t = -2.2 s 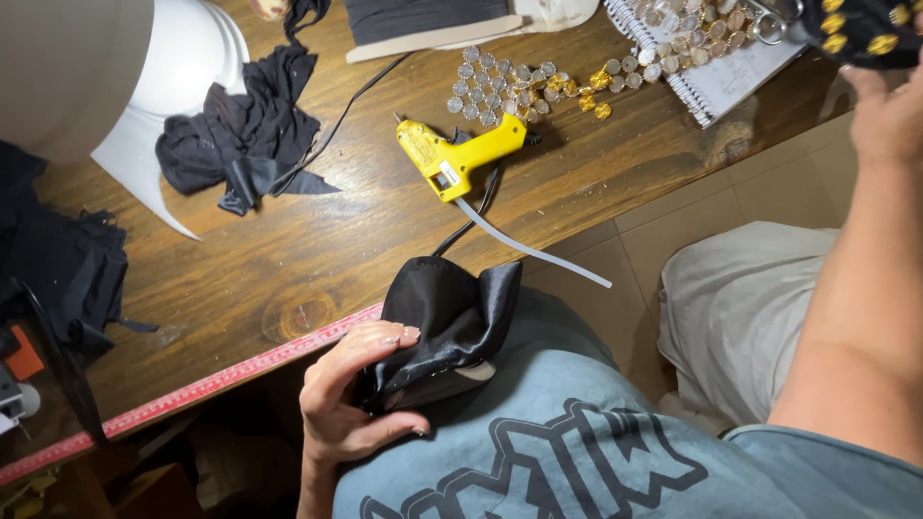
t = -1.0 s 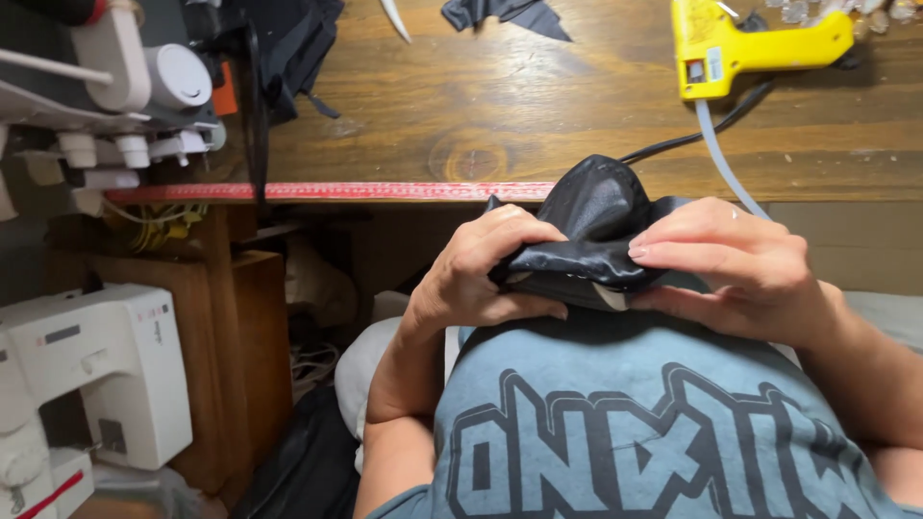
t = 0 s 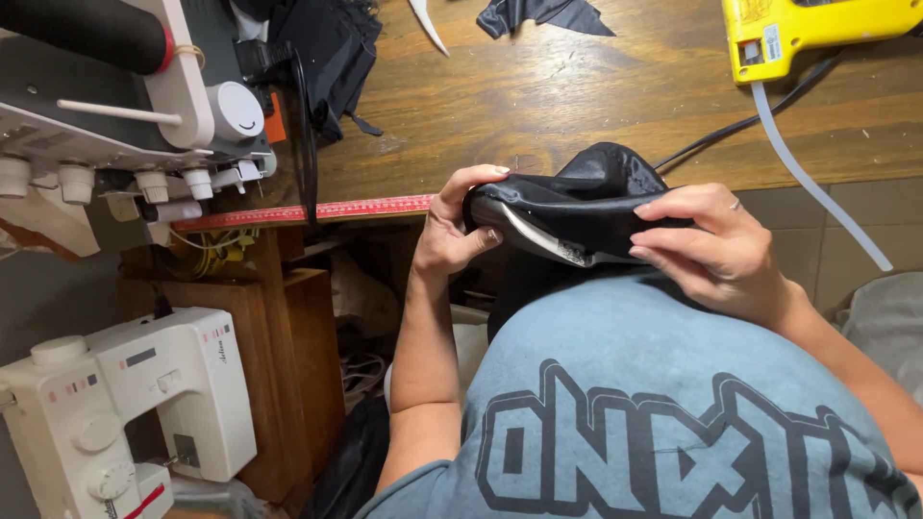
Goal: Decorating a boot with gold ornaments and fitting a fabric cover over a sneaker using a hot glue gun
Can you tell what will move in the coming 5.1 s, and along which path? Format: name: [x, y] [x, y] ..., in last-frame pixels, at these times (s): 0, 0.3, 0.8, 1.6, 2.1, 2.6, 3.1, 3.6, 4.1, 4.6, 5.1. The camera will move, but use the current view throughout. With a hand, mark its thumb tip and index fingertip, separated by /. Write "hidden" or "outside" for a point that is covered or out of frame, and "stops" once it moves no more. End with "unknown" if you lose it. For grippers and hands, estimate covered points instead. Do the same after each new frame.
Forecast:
sneaker with black fabric cover: [580, 211] [582, 214] [543, 275] [512, 392] [561, 145] [563, 149] [557, 175] [557, 161] [556, 162] [563, 159] [584, 143]
left hand: [500, 232]/[498, 177] [514, 273]/[518, 199] [534, 364]/[521, 309] outside [611, 267]/[611, 250] [568, 161]/[550, 139] [480, 171]/[489, 169] [498, 129]/[504, 127] [576, 180]/[551, 78] [578, 104]/[589, 85] [580, 163]/[563, 150]
right hand: [638, 248]/[639, 237] [678, 226]/[686, 229] [641, 258]/[635, 236] [736, 131]/[761, 70] [722, 146]/[726, 98] [644, 84]/[613, 85] [688, 91]/[676, 110] [594, 73]/[599, 80] [599, 91]/[597, 103] [597, 79]/[585, 95] [690, 86]/[699, 79]

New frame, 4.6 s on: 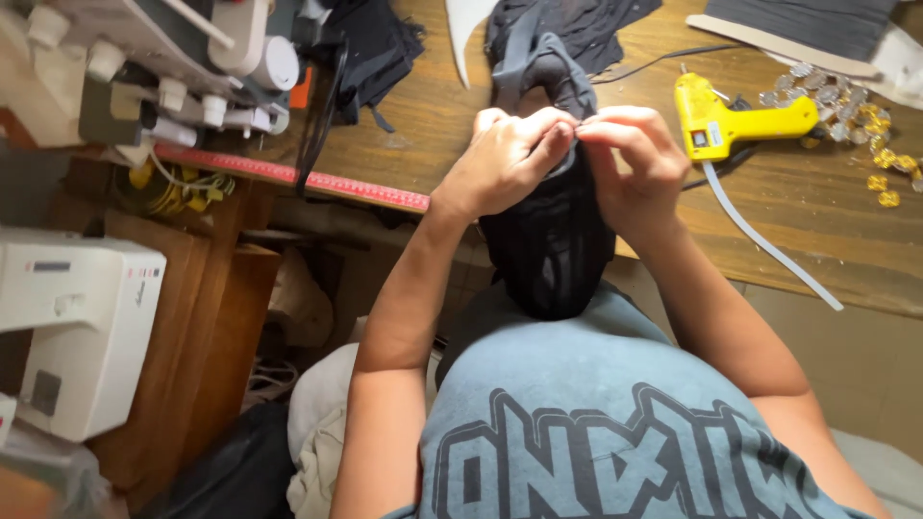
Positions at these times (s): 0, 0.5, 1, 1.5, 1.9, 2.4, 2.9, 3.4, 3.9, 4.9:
sneaker with black fabric cover: [549, 180] [566, 178] [572, 185] [573, 195] [580, 191] [582, 192] [581, 190] [599, 184] [580, 188] [555, 193]
left hand: [572, 139]/[582, 135] [559, 192]/[549, 178] [548, 195]/[539, 191] [527, 221]/[573, 201] [533, 216]/[555, 199] [559, 237]/[570, 218] [571, 211]/[584, 204] [622, 189]/[646, 174] [628, 175]/[662, 144] [612, 140]/[647, 116]
right hand: [590, 127]/[579, 133] [652, 156]/[659, 151] [613, 233]/[625, 204] [591, 184]/[590, 146] [613, 171]/[640, 162] [582, 153]/[598, 143] [593, 146]/[595, 141] [600, 140]/[603, 141] [574, 167]/[600, 119] [611, 143]/[615, 113]

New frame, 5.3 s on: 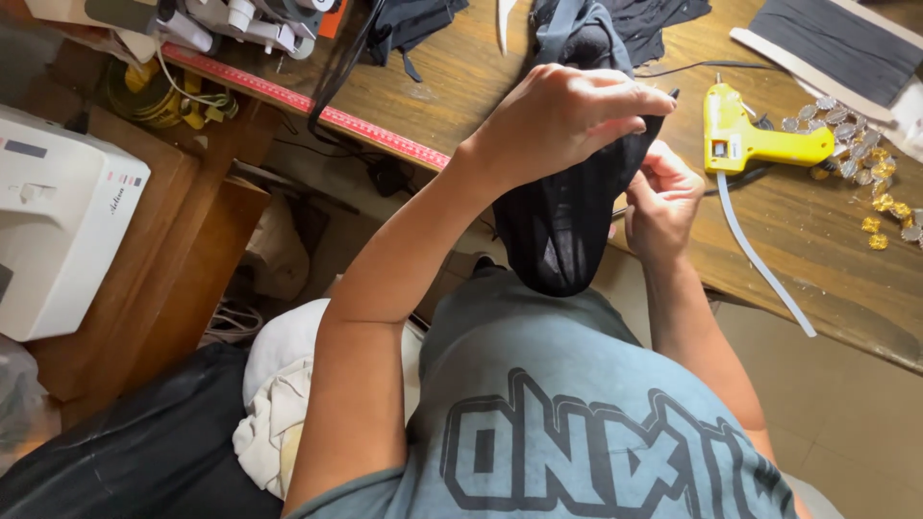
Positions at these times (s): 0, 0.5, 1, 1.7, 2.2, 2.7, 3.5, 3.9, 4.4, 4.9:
sneaker with black fabric cover: [570, 170] [569, 159] [570, 159] [556, 177] [553, 149] [526, 135] [578, 161] [570, 159] [556, 160] [564, 158]
left hand: [637, 123]/[663, 107] [653, 153]/[686, 93] [517, 209]/[526, 139] [621, 148]/[623, 124] [546, 112]/[538, 96] [539, 94]/[536, 93] [519, 191]/[541, 133] [523, 139]/[534, 130] [530, 143]/[539, 119] [536, 135]/[551, 114]
right hand: [623, 161]/[624, 155] [615, 142]/[622, 146] [621, 133]/[630, 135] [607, 163]/[618, 152] [628, 163]/[640, 155] [524, 138]/[552, 92] [594, 159]/[603, 147] [584, 131]/[594, 123] [546, 137]/[550, 128] [547, 117]/[560, 100]

